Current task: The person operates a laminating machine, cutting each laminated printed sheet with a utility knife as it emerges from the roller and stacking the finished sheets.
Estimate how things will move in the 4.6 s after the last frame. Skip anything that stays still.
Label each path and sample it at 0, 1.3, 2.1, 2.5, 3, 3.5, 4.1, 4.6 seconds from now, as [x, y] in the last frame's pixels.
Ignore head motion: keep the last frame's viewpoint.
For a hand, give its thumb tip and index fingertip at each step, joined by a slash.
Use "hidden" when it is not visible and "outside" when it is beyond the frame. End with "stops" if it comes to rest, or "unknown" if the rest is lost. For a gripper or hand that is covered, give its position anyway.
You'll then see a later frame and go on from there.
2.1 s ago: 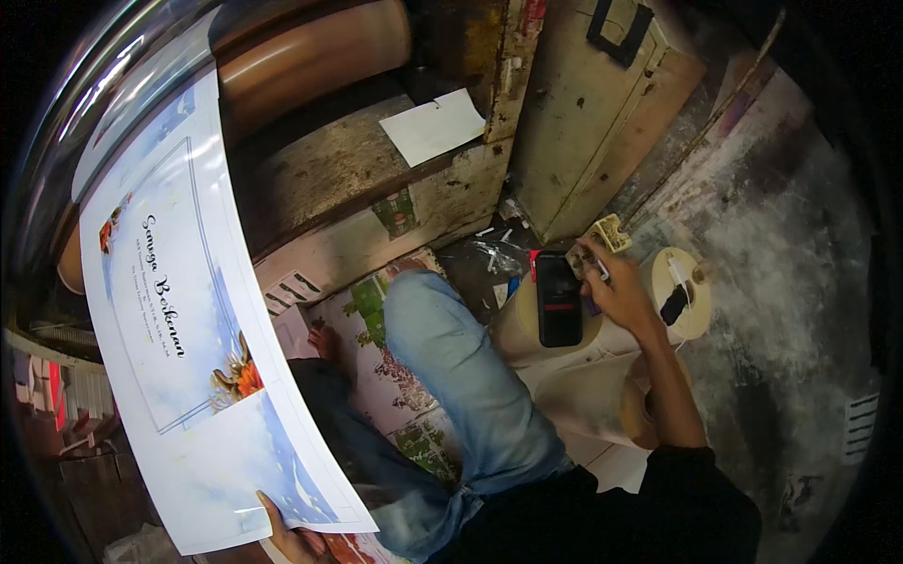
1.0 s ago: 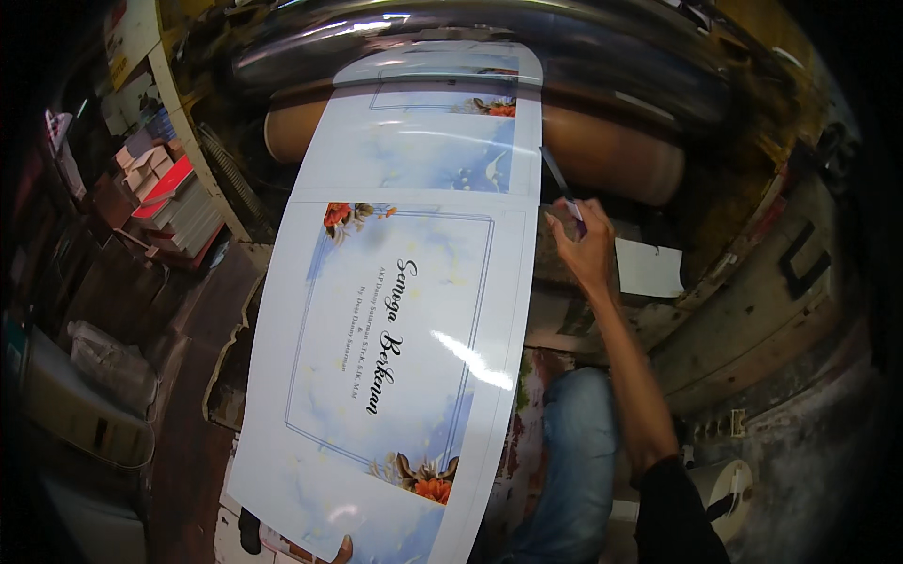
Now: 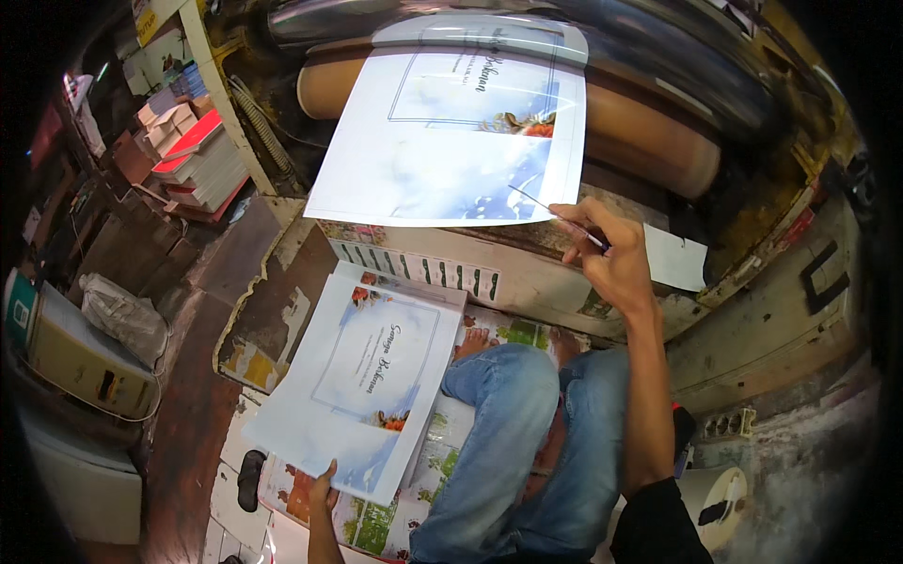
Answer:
purple utility knife: [567, 221] [585, 321] [739, 356] [734, 396] [771, 283] [611, 77] [593, 65] [540, 28]
laminated sheet with orange flowers: [364, 378] [354, 319] stops
laminated sheet with orange flowers: [459, 134] [467, 107] [495, 131] [484, 166] [448, 174] [435, 194] [439, 218] [321, 331]
laminated sheet with orange flowers: hidden hidden hidden [560, 49] [535, 43] [502, 47] [520, 10] outside
left hand: [334, 461]/[328, 455] [422, 246]/[419, 243] [486, 256]/[477, 257] [475, 331]/[464, 331] [442, 346]/[433, 351] [419, 369]/[424, 368] [410, 374]/[410, 381] [273, 494]/[275, 510]
right hand: [590, 247]/[564, 213] [581, 322]/[568, 279] [727, 349]/[725, 347] [736, 406]/[741, 390] [767, 284]/[768, 288] [609, 70]/[604, 78] [595, 61]/[576, 47] [543, 36]/[532, 20]

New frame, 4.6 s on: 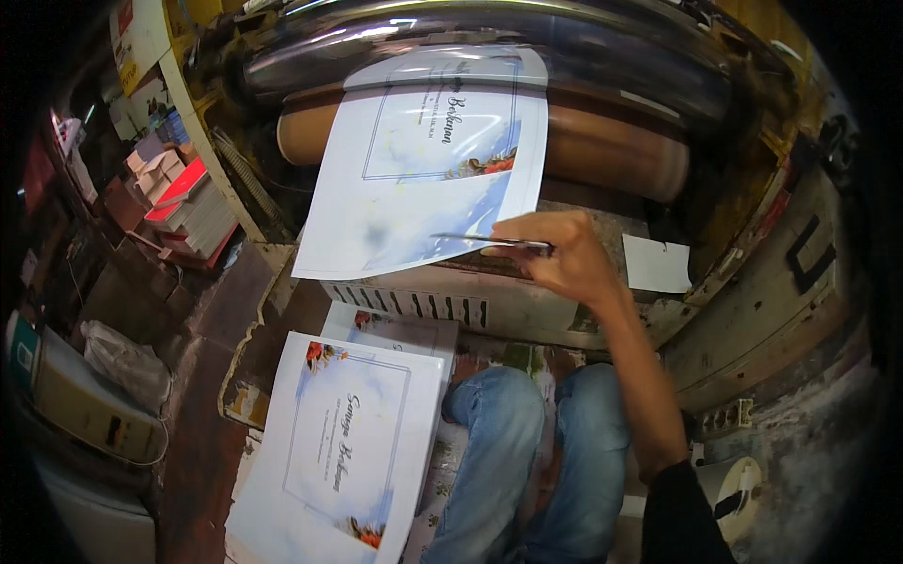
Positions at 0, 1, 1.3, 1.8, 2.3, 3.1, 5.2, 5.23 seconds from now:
purple utility knife: [508, 243] [536, 283] [540, 264] [588, 185] [735, 59] outside outside outside
laminated sheet with orange flowers: [336, 458] [364, 390] [345, 384] [345, 384] hidden hidden hidden hidden
laminated sheet with orange flowers: [423, 169] [419, 125] [410, 121] [408, 122] [386, 212] [352, 546] [357, 500] [364, 501]
laminated sheet with red flowers: hidden hidden hidden hidden hidden [356, 497] [373, 554] [377, 549]
left hand: outside [427, 472]/[369, 443] [415, 422]/[363, 403] [377, 222]/[357, 227] [337, 347]/[331, 344] outside [352, 544]/[339, 545] [358, 542]/[347, 543]
right hand: [512, 253]/[496, 234] [522, 288]/[511, 255] [511, 275]/[499, 241] [559, 202]/[542, 202] [776, 122]/[756, 107] outside outside outside

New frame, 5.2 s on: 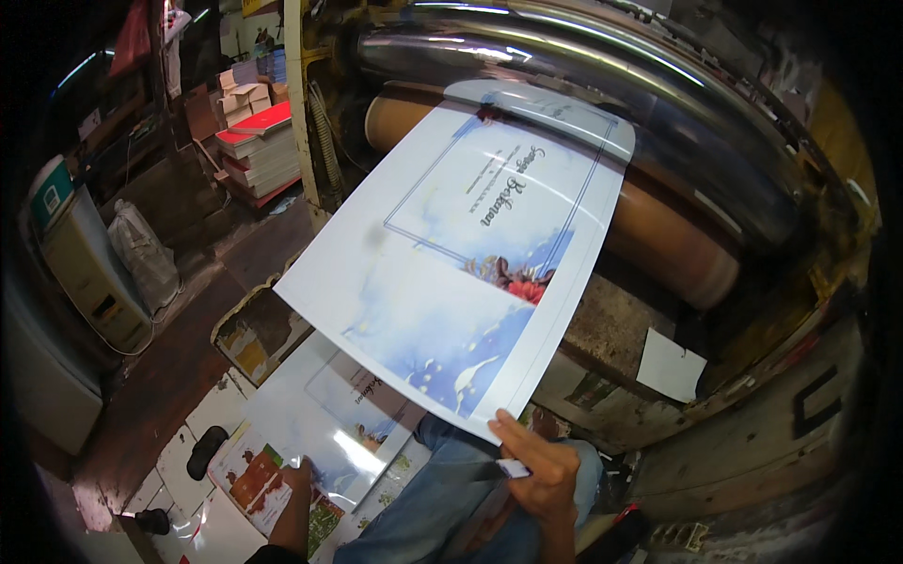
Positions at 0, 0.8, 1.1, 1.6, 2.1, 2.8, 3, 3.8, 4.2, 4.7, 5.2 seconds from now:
purple utility knife: [512, 468] [521, 458] [651, 281] [620, 250] [620, 207] [611, 234] [596, 258] [585, 310] [584, 344] [569, 351] [617, 279]
laminated sheet with orange flowers: [339, 409] [286, 423] [286, 423] hidden hidden hidden hidden hidden hidden hidden hidden
laminated sheet with red flowers: [470, 237] [523, 190] [511, 229] [455, 255] [397, 324] [379, 354] [381, 349] [358, 368] [340, 342] stops
laminated sheet with pink and purple flowers: hidden hidden [583, 114] [539, 136] [520, 132] [526, 147] [530, 145] [491, 192] [480, 203] [481, 177] [494, 173]
left hand: [305, 453]/[289, 451] [408, 434]/[399, 410] [382, 463]/[376, 447] [350, 494]/[346, 467] [312, 514]/[306, 491] [329, 463]/[324, 456] [345, 452]/[336, 449] [370, 487]/[333, 452] [401, 447]/[354, 426] [457, 333]/[446, 326] [422, 361]/[426, 364]
right hand: [512, 448]/[503, 423] [528, 475]/[519, 448] [651, 275]/[640, 274] [618, 254]/[618, 251] [618, 213]/[606, 197] [586, 242]/[587, 238] [575, 270]/[577, 262] [561, 331]/[556, 319] [561, 365]/[553, 352] [567, 369]/[557, 361] [617, 275]/[613, 272]

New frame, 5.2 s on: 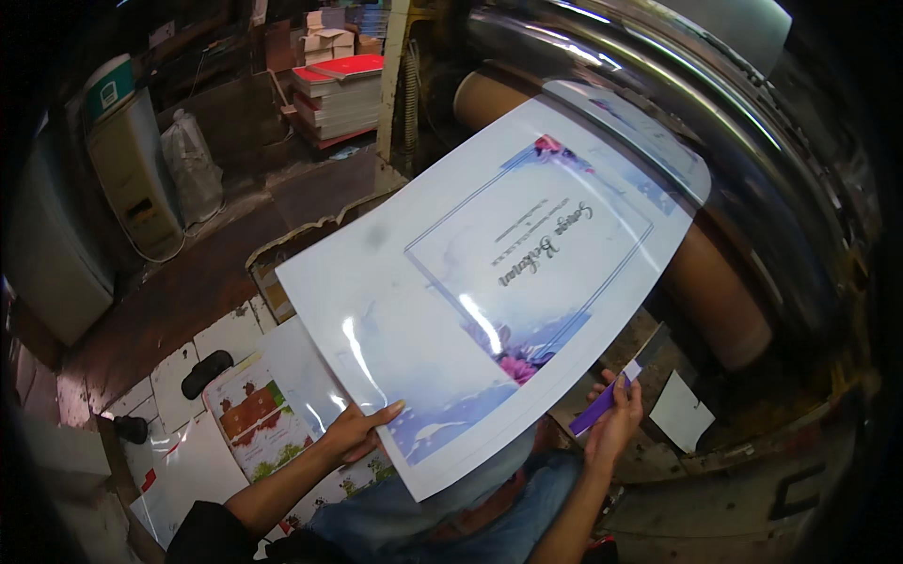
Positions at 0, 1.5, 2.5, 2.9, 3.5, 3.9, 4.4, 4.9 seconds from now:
purple utility knife: [621, 381] [669, 291] [647, 335] [651, 357] [702, 393] [710, 353] [710, 319] [728, 274]
laminated sheet with pink and purple flowers: [501, 275] [467, 310] [433, 360] [471, 370] [471, 370] [471, 370] hidden hidden
laminated sheet with orange flowers: [628, 158] [607, 182] [603, 233] [623, 255] [688, 262] [707, 262] [753, 258] [781, 248]
left hand: [394, 403]/[400, 402] [331, 438]/[332, 427] [351, 413]/[347, 412] [468, 390]/[457, 368] [577, 343]/[568, 332] [571, 359]/[558, 352] [548, 386]/[539, 385] [544, 406]/[519, 394]
right hand: [622, 378]/[621, 370] [649, 274]/[653, 284] [624, 326]/[616, 331] [631, 354]/[621, 362] [706, 386]/[688, 378] [717, 349]/[710, 343] [721, 306]/[710, 310] [735, 261]/[726, 261]

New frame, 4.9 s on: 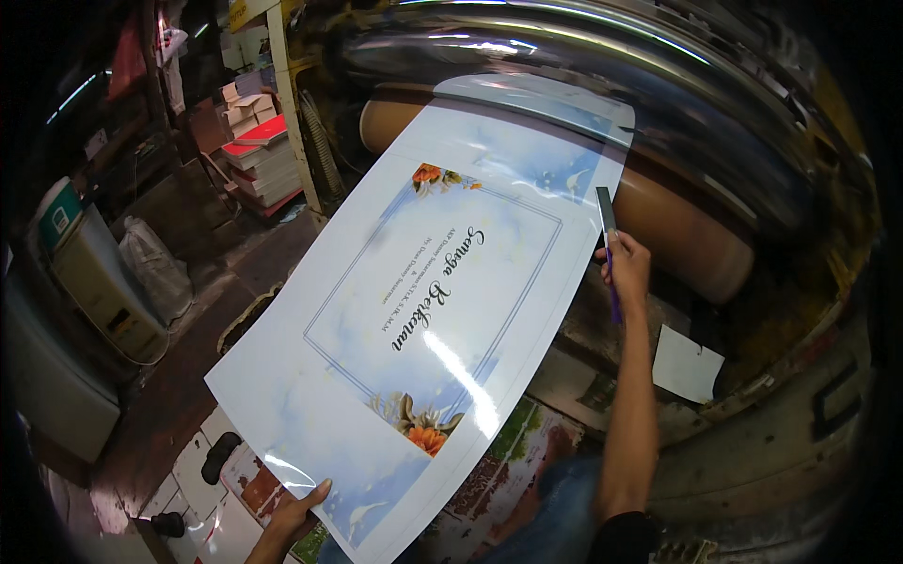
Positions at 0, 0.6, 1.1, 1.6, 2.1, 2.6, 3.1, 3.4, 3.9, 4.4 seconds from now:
purple utility knife: [610, 251] [588, 253] [544, 277] [448, 389] [426, 429] [409, 454] [415, 410] [550, 284] [608, 273] [570, 294]
laminated sheet with orange flowers: [409, 317] [411, 318] [364, 382] [298, 442] [277, 437] stops
laminated sheet with orange flowers: [515, 148] [511, 156] [488, 197] [428, 240] [417, 276] [399, 283] [371, 284] [375, 276] [371, 217] [241, 416]
laminated sheet with orange flowers: hidden hidden hidden hidden hidden hidden hidden hidden [508, 112] [468, 173]
left hand: [326, 482]/[326, 467] [313, 502]/[310, 486] [291, 498]/[280, 479] [287, 486]/[284, 481] [338, 514]/[294, 479] [353, 466]/[347, 445] [348, 412]/[350, 398] [348, 415]/[350, 405] [339, 422]/[346, 418] [294, 498]/[299, 484]
right hand: [613, 231]/[606, 233] [602, 247]/[599, 222] [561, 282]/[552, 270] [458, 393]/[452, 381] [414, 438]/[432, 438] [405, 472]/[408, 461] [411, 440]/[421, 429] [524, 295]/[520, 304] [617, 250]/[608, 253] [572, 275]/[566, 281]

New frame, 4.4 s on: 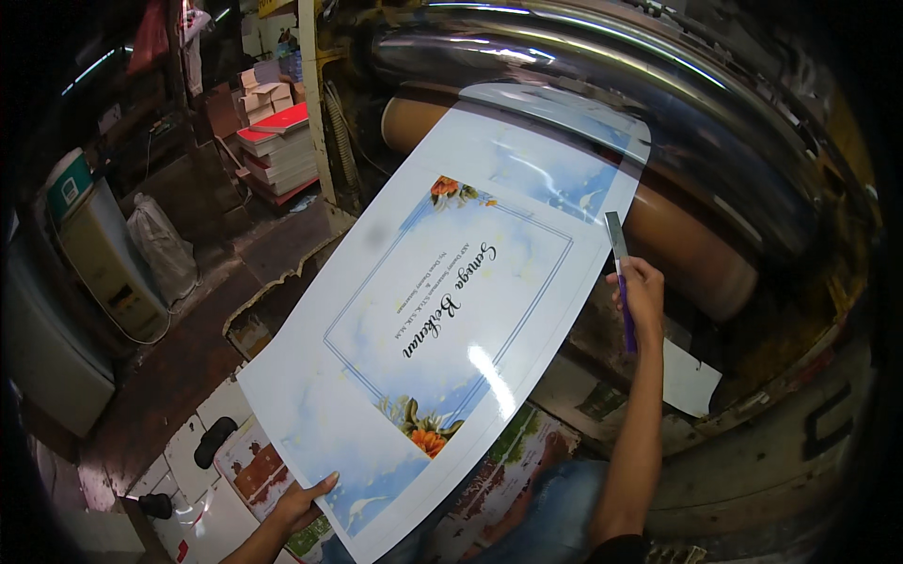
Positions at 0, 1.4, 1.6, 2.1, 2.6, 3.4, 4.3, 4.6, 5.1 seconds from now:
purple utility knife: [621, 275] [556, 325] [570, 355] [544, 369] [470, 397] [446, 426] [613, 259] [607, 235] [617, 237]
laminated sheet with orange flowers: [416, 324] [348, 420] [360, 410] [372, 386] [372, 386] [372, 386] hidden hidden hidden
laminated sheet with orange flowers: [536, 162] [516, 212] [522, 222] [522, 233] [480, 243] [450, 266] [439, 310] [419, 323] [377, 383]
left hand: [334, 476]/[335, 463] [285, 485]/[280, 476] [308, 468]/[303, 460] [370, 493]/[330, 453] [364, 493]/[322, 459] [379, 412]/[372, 399] [365, 471]/[366, 455] [344, 479]/[346, 465] [301, 492]/[301, 478]
right hand: [625, 258]/[616, 264] [564, 333]/[547, 309] [569, 357]/[555, 335] [553, 373]/[542, 357] [477, 401]/[475, 387] [456, 440]/[449, 429] [619, 242]/[613, 242] [618, 236]/[611, 208] [592, 234]/[595, 228]

